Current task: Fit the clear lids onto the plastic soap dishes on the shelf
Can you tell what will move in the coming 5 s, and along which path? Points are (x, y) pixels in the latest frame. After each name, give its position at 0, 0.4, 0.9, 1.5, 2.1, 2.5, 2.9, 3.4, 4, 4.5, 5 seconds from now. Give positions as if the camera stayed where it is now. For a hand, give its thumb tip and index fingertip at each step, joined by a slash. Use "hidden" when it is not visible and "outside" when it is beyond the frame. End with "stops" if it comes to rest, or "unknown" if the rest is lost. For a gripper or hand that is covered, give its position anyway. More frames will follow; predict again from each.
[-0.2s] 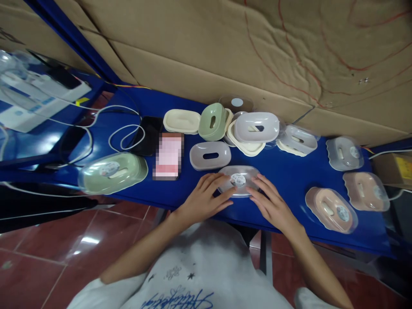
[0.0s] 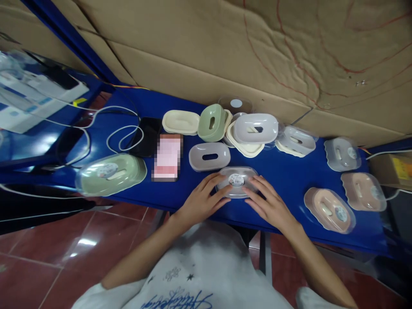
lilac soap dish: (237, 183) (237, 185) (294, 166) (299, 166) stops
clear lid with sticker: (237, 180) (237, 183) (295, 163) (300, 164) stops
lilac soap dish: (209, 156) (209, 156) (211, 159) (222, 184) (217, 187) (217, 187) (217, 187) (240, 175) (218, 194) (214, 193) (224, 181)
cream drip tray: (181, 122) (181, 122) (181, 122) (181, 122) (181, 122) (186, 123) (186, 119) (209, 189) (220, 193) (223, 188) (229, 181)
lilac soap dish: (256, 128) (256, 128) (256, 128) (257, 126) (266, 183) (257, 175) (265, 173) (276, 182) stops
left hand: (228, 198)/(233, 186) (225, 200)/(231, 191) (210, 182)/(216, 170) (215, 196)/(222, 191) (189, 155)/(195, 141) (178, 124)/(182, 119) (179, 115)/(179, 116) (201, 185)/(206, 185) (209, 207)/(216, 198) (212, 204)/(219, 195) (218, 195)/(225, 188)
right hand: (251, 199)/(241, 188) (250, 202)/(240, 194) (291, 184)/(302, 169) (257, 142)/(254, 134) (265, 201)/(264, 192) (255, 193)/(254, 184) (254, 194)/(257, 181) (249, 191)/(249, 181) (231, 211)/(221, 200) (267, 136)/(270, 117) (261, 138)/(268, 119)

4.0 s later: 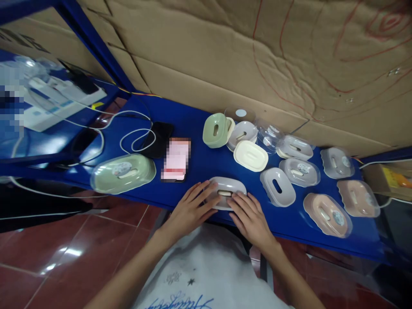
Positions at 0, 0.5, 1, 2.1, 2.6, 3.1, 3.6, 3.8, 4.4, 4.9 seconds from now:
lilac soap dish: (227, 192) (224, 191) (232, 181) (234, 183) (231, 181) (186, 112) (190, 116) stops
cream drip tray: (225, 194) (228, 190) (234, 183) hidden hidden hidden hidden hidden hidden hidden
clear lid with sticker: (269, 136) (269, 136) (269, 139) (234, 182) (231, 179) (187, 109) (190, 113) stops
lilac soap dish: (278, 186) (278, 186) (278, 186) (278, 186) (281, 185) (266, 194) (258, 196) (251, 200) (240, 169) (238, 176)
cream drip tray: (250, 155) (250, 155) (250, 155) (250, 155) (250, 155) (250, 155) (250, 155) (244, 160) (242, 181) (238, 177)
left hand: (214, 208)/(221, 198) (217, 204)/(225, 196) (223, 196)/(230, 190) (223, 198)/(226, 177) (220, 193)/(227, 171) (193, 119)/(173, 107) (238, 184)/(244, 176) (235, 210)/(249, 214) (230, 181)/(236, 177) (227, 189)/(233, 185)
right hand: (234, 212)/(225, 201) (269, 142)/(272, 126) (263, 144)/(269, 128) (233, 204)/(233, 181) (258, 203)/(271, 182) (266, 212)/(261, 199) (270, 183)/(258, 170) (261, 181)/(246, 172) (247, 197)/(248, 177) (257, 181)/(255, 164)

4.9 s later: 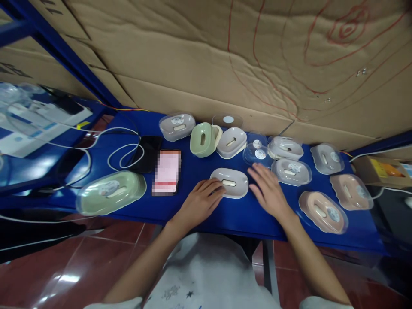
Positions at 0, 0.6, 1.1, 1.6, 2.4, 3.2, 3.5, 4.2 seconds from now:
lilac soap dish: (229, 183) (221, 189) (227, 188) (226, 190) (206, 179) (203, 166) stops
cream drip tray: (229, 184) (221, 189) hidden hidden hidden hidden hidden hidden
clear lid with sticker: (259, 155) (261, 170) (228, 185) (227, 187) (206, 176) (203, 163) stops
lilac soap dish: (232, 142) (232, 142) (232, 142) (232, 142) (235, 155) (216, 200) (211, 194) (233, 198)
cream drip tray: hidden hidden hidden hidden (220, 156) (234, 148) (244, 172) (233, 210)
left hand: (220, 197)/(226, 192) (210, 202)/(215, 186) (217, 200)/(221, 178) (216, 202)/(219, 184) (203, 192)/(195, 179) (205, 217)/(213, 210) (198, 211)/(205, 202) (226, 217)/(230, 211)
right hand: (250, 186)/(246, 169) (259, 188)/(257, 173) (236, 209)/(226, 198) (236, 209)/(224, 196) (234, 168)/(229, 160) (236, 156)/(231, 155) (246, 186)/(240, 181) (243, 214)/(235, 205)

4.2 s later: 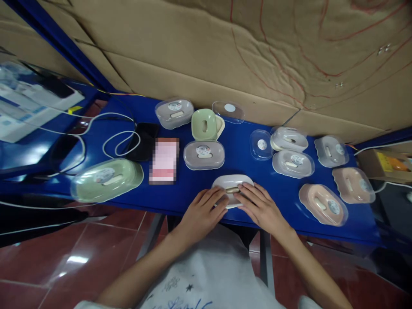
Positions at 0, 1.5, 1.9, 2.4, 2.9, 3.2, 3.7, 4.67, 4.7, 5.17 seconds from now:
lilac soap dish: (232, 189) (220, 187) (233, 187) (230, 188) (226, 187) (224, 184) (232, 169) (241, 135) stops
cream drip tray: (232, 201) (221, 187) hidden hidden hidden hidden hidden hidden hidden hidden
clear lid with sticker: (261, 144) (248, 168) (235, 188) (231, 189) (226, 187) (225, 184) (235, 169) (249, 134) stops
left hand: (225, 208)/(229, 201) (208, 201)/(213, 195) (222, 202)/(227, 181) (221, 201)/(225, 185) (220, 200)/(223, 182) (222, 201)/(224, 179) (223, 193)/(226, 171) (230, 205)/(234, 201) stops
right hand: (242, 205)/(234, 196) (253, 185)/(251, 169) (235, 205)/(227, 192) (240, 204)/(230, 193) (244, 203)/(228, 193) (240, 203)/(228, 193) (244, 189)/(237, 173) (274, 151)/(278, 149) (275, 151)/(278, 150) (293, 145)/(298, 142)

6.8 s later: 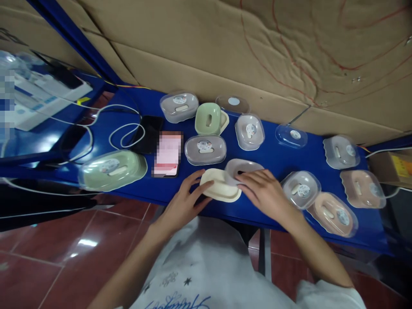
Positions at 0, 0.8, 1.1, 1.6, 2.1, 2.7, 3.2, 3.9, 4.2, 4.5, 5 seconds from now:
lilac soap dish: (244, 171) (221, 179) (224, 181) (234, 180) (233, 181) (245, 176) (274, 156) stops
cream drip tray: (220, 185) (217, 180) (218, 180) (227, 176) hidden hidden hidden hidden hidden hidden hidden
clear lid with sticker: (292, 135) (292, 135) (285, 143) (238, 176) (234, 179) (246, 174) (276, 154) stops
green soap dish: (208, 119) (208, 119) (208, 119) (208, 119) (208, 119) (208, 119) (211, 112) (183, 155) (224, 173) (227, 180) (229, 179)
cream drip tray: (224, 121) (224, 121) (224, 121) (224, 121) (224, 121) (224, 121) (221, 123) (229, 152) (225, 193) (231, 195) (230, 180)
left hand: (208, 197)/(213, 183) (213, 196)/(217, 184) (214, 197)/(218, 182) (224, 195)/(225, 161) (224, 194)/(226, 165) (223, 180)/(226, 162) (212, 121)/(207, 119) (169, 185)/(171, 172) (210, 193)/(221, 182) (219, 198)/(226, 191) (217, 196)/(225, 191)
right hand: (240, 186)/(233, 178) (279, 153)/(276, 138) (280, 153)/(286, 133) (247, 191)/(241, 171) (235, 196)/(229, 180) (247, 189)/(243, 173) (245, 158)/(235, 147) (227, 170)/(223, 163) (231, 207)/(223, 198) (239, 202)/(235, 187) (241, 198)/(233, 189)

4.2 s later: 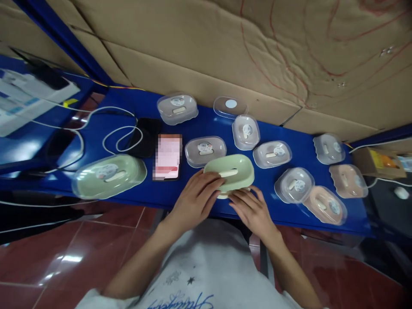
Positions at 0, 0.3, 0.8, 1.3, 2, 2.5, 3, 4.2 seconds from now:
green soap dish: (229, 173) (230, 180) (231, 178) (227, 181) (224, 182) (226, 184) (228, 185) (232, 179)
cream drip tray: (229, 192) (234, 194) (231, 179) (225, 181) hidden hidden hidden hidden
clear lid with sticker: (230, 106) (230, 106) (230, 106) (229, 105) (231, 178) (228, 183) (229, 184) (232, 177)
left hand: (217, 192)/(227, 181) (223, 198)/(230, 190) (221, 195)/(229, 190) (220, 198)/(222, 191) (220, 197)/(210, 162) (222, 202)/(221, 170) (222, 201)/(223, 171) (222, 195)/(224, 171)
right hand: (235, 205)/(227, 197) (242, 200)/(239, 186) (244, 196)/(236, 187) (240, 118)/(240, 100) (237, 192)/(234, 176) (230, 202)/(222, 186) (231, 202)/(223, 190) (257, 198)/(256, 181)

